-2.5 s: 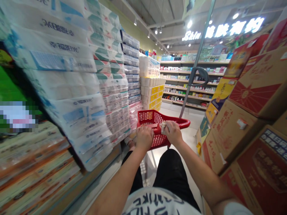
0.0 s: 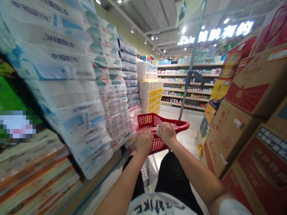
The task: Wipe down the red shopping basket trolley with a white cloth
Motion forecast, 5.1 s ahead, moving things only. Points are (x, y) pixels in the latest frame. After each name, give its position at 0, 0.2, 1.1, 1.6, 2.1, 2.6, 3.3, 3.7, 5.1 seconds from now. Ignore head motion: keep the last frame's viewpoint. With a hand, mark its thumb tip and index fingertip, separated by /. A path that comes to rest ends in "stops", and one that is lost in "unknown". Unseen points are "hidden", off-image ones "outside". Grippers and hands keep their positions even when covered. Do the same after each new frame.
white cloth: (158, 130) (156, 128) (154, 132) (154, 135) (152, 130) (153, 134) (153, 134) (152, 130) hidden
left hand: (152, 134)/(151, 135) (151, 133)/(150, 135) (154, 134)/(153, 136) (152, 134)/(151, 136) (152, 134)/(151, 135) (152, 134)/(151, 136) (152, 134)/(151, 136) (151, 134)/(151, 134) (143, 130)/(144, 132)

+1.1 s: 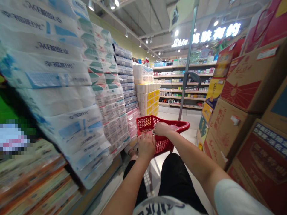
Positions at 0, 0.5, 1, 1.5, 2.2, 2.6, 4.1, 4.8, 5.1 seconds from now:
left hand: (154, 137)/(153, 138) (152, 137)/(151, 139) (152, 137)/(151, 138) (152, 137)/(151, 138) (152, 137)/(151, 139) (151, 137)/(151, 137) (143, 133)/(144, 135) (150, 132)/(150, 127) (152, 133)/(151, 128)

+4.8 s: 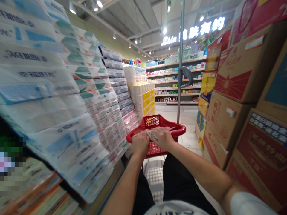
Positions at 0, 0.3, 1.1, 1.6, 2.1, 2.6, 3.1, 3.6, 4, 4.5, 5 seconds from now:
white cloth: (151, 136) (154, 133) (165, 130) (162, 131) (160, 132) (146, 139) (151, 135) (166, 131) (163, 130) stops
left hand: (148, 135)/(148, 130) (150, 136)/(149, 131) (162, 132)/(163, 127) (174, 130)/(174, 127) (160, 131)/(157, 132) (162, 135)/(161, 129) (169, 133)/(168, 129) (167, 131)/(165, 129) (163, 128)/(160, 129) (162, 130)/(161, 130) (160, 129)/(160, 129)
right hand: (152, 134)/(152, 134) (156, 129)/(157, 130) (169, 126)/(168, 130) (175, 127)/(173, 129) (172, 130)/(172, 134) (172, 129)/(171, 133) (174, 129)/(173, 132) stops

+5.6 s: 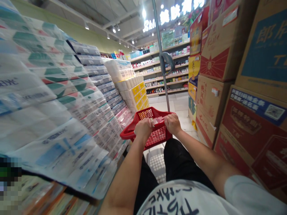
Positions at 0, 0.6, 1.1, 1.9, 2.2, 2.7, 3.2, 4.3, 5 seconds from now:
white cloth: (152, 122) (153, 124) (150, 122) (151, 126) (145, 123) (147, 123) (144, 123) (142, 124) (142, 132)
left hand: (151, 121)/(150, 121) (151, 123)/(151, 122) (148, 121)/(148, 121) (149, 125)/(149, 122) (144, 121)/(144, 124) (146, 123)/(144, 124) (143, 125)/(142, 123) (139, 125)/(139, 128) (140, 132)/(139, 127)

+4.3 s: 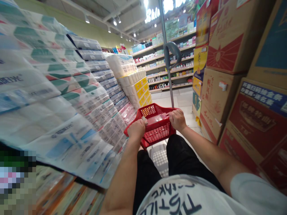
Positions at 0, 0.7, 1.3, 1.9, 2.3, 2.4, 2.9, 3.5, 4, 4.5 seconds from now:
white cloth: (144, 119) (145, 128) (144, 129) (144, 126) (144, 127) (144, 124) (145, 121) (150, 122) (141, 129) (142, 129)
left hand: (142, 121)/(142, 124) (142, 128)/(142, 123) (142, 129)/(142, 125) (142, 126)/(141, 126) (142, 127)/(142, 126) (142, 125)/(142, 126) (143, 124)/(143, 125) (149, 122)/(148, 122) (156, 125)/(155, 118) (157, 125)/(156, 119)

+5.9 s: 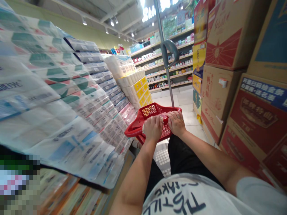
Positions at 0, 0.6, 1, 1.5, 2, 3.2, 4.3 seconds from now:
white cloth: (145, 127) (155, 121) (153, 122) (155, 123) (158, 124) (155, 122) (153, 123)
left hand: (161, 122)/(160, 117) (163, 125)/(164, 117) (160, 126)/(160, 119) (159, 128)/(160, 121) (159, 128)/(159, 120) (154, 124)/(153, 119) (153, 125)/(151, 121)

